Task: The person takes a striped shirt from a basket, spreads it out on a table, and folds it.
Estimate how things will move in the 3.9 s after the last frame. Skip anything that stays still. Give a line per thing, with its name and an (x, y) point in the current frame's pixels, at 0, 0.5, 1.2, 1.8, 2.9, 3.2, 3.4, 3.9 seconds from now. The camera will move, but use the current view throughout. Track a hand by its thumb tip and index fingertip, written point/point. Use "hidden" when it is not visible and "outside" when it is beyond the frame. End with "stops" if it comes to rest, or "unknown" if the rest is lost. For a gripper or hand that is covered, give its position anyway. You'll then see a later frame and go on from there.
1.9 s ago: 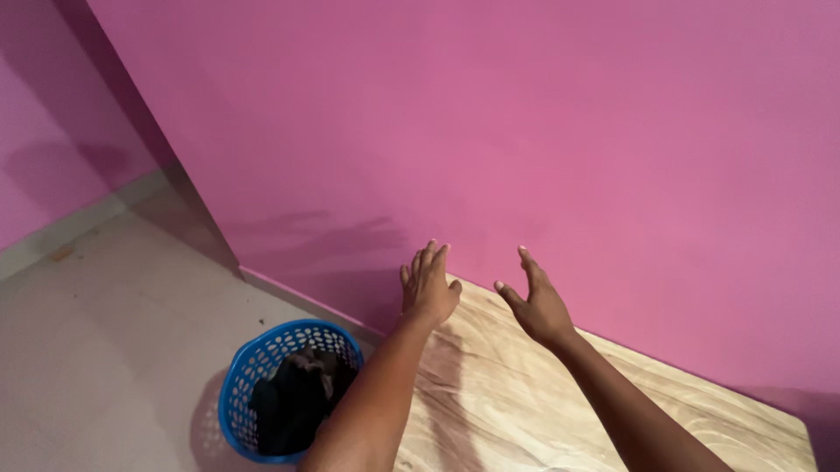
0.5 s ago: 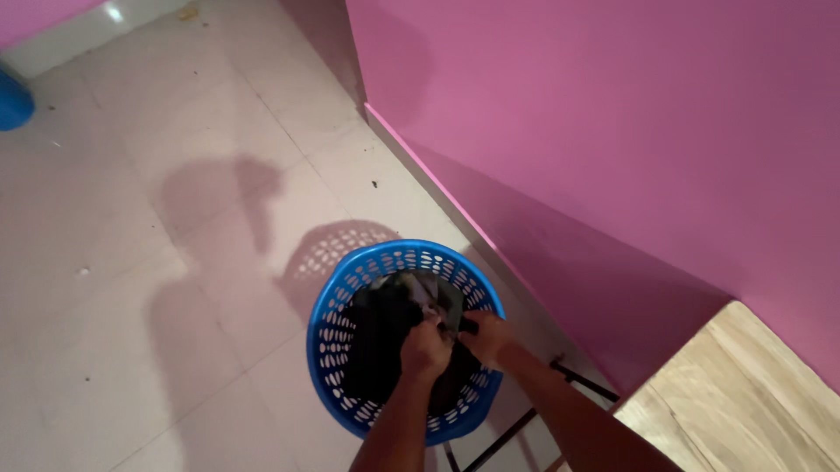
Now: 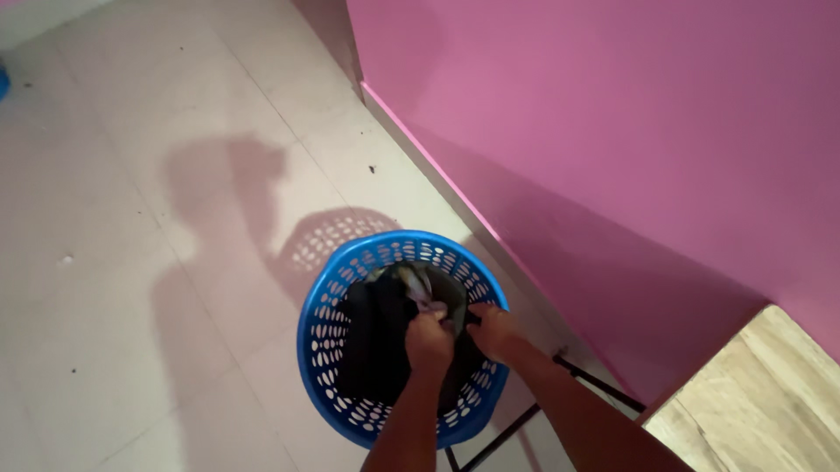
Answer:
brown, black and white striped shirt: (436, 299) (453, 347) outside hidden hidden hidden hidden hidden
left hand: (449, 322)/(446, 314) (454, 279)/(456, 272) (510, 287)/(500, 259) outside unknown
right hand: (471, 327)/(472, 308) (461, 295)/(462, 278) (580, 288)/(569, 270) outside unknown

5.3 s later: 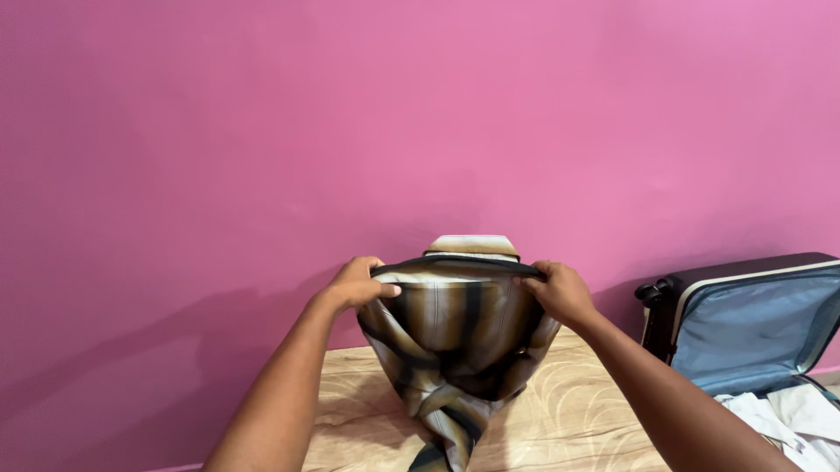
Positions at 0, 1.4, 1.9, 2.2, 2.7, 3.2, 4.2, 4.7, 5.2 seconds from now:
brown, black and white striped shirt: (457, 347) (486, 380) (468, 385) (472, 395) (484, 417) (475, 420) (480, 424) (471, 416) (477, 411)
left hand: (397, 289)/(388, 277) (473, 341)/(461, 320) (445, 400)/(433, 369) (423, 403)/(416, 367) (439, 416)/(403, 395) (384, 414)/(379, 397) (409, 435)/(395, 409) (411, 406)/(385, 392) (373, 390)/(377, 375)
right hand: (518, 281)/(526, 279) (567, 359)/(572, 360) (524, 399)/(524, 372) (507, 438)/(501, 405) (514, 455)/(520, 427) (495, 456)/(501, 409) (500, 462)/(507, 408) (494, 458)/(496, 397) (494, 436)/(489, 418)

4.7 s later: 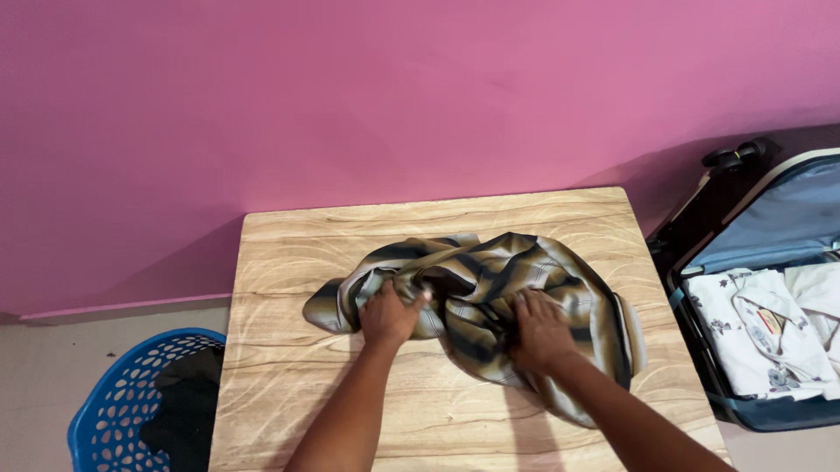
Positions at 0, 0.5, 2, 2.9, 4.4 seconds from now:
brown, black and white striped shirt: (488, 312) (496, 308) (490, 350) (501, 337) (492, 344)
left hand: (421, 299)/(391, 282) (378, 281)/(382, 264) (420, 281)/(412, 269) (409, 252)/(403, 252) (424, 334)/(423, 291)
right hand: (509, 354)/(518, 293) (511, 333)/(508, 313) (471, 298)/(467, 266) (555, 243)/(565, 224) (494, 337)/(493, 295)

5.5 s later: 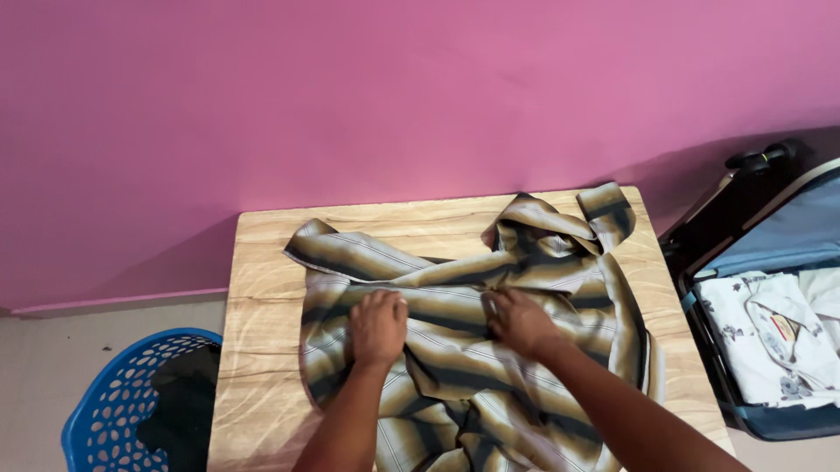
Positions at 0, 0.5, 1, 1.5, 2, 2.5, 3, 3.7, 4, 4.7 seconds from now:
brown, black and white striped shirt: (466, 361) (470, 346) (460, 324) (466, 323) (462, 326) (451, 310) (449, 307) (453, 297) (456, 296) (467, 295)
left hand: (405, 301)/(399, 292) (402, 301)/(379, 287) (425, 293)/(395, 271) (425, 286)/(393, 253) (416, 289)/(372, 248) (374, 260)/(340, 226) (356, 244)/(310, 225) (458, 274)/(431, 239) stops
right hand: (493, 325)/(496, 294) (491, 339)/(483, 287) (517, 241)/(516, 216) (556, 181)/(564, 187) (506, 256)/(517, 241) (497, 282)/(510, 252) (495, 281)/(508, 248) (490, 276)/(503, 244) (513, 258)/(518, 243) (597, 238)/(602, 215)

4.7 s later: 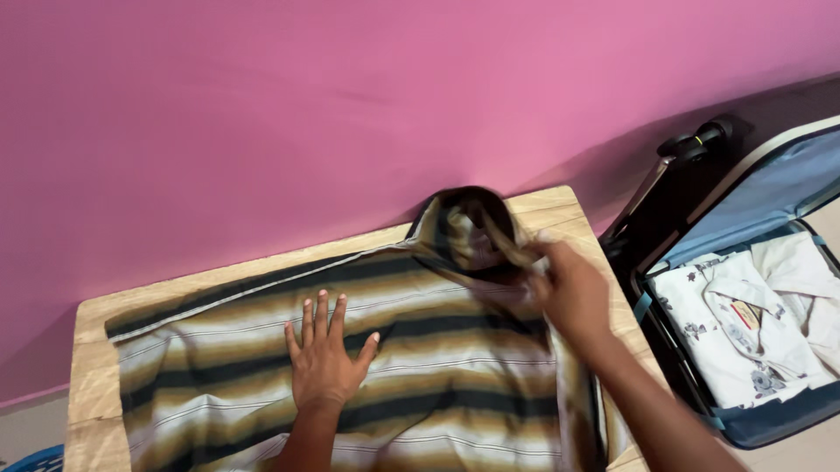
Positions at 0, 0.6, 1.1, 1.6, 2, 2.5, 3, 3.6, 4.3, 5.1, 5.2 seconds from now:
brown, black and white striped shirt: (381, 374) (379, 371) (382, 367) (371, 381) (369, 386) (355, 384) (342, 379) (347, 376) (352, 366) (365, 362) (366, 358)
left hand: (376, 336)/(340, 295) (374, 337)/(338, 296) (375, 337)/(334, 296) (373, 338)/(325, 298) (333, 329)/(314, 304) (249, 345)/(191, 308) (273, 333)/(244, 304) (368, 322)/(361, 295) (384, 332)/(357, 286) stops
right hand: (531, 277)/(533, 247) (522, 264)/(518, 249) (529, 254)/(537, 238) (411, 353)/(410, 327) (375, 367)/(385, 327) (380, 369)/(388, 327) (377, 364)/(384, 324) (369, 370)/(381, 330) (514, 247)/(516, 218) (483, 217)/(488, 220) (497, 231)/(502, 232)

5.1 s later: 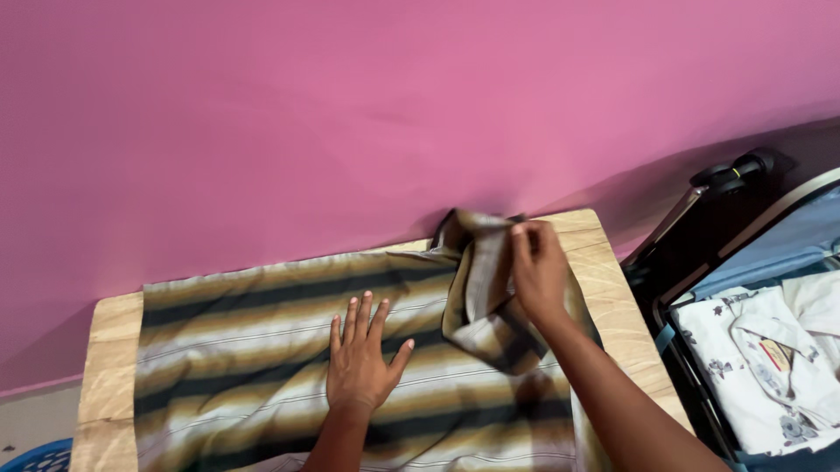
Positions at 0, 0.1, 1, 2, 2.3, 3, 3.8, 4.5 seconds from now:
brown, black and white striped shirt: (387, 374) (389, 371) (386, 377) (379, 378) (381, 377) (374, 382) (378, 396) (379, 392)
left hand: (410, 343)/(384, 296) (410, 343)/(385, 296) (411, 342)/(380, 297) (409, 334)/(368, 291) (407, 335)/(366, 292) (406, 337)/(367, 293) (403, 337)/(371, 301) (250, 281)/(254, 289)
right hand: (515, 234)/(519, 236) (531, 250)/(536, 251) (546, 285)/(559, 258) (571, 362)/(566, 353) (554, 374)/(566, 370) (476, 457)/(481, 440) (520, 356)/(544, 327) (431, 304)/(425, 286)

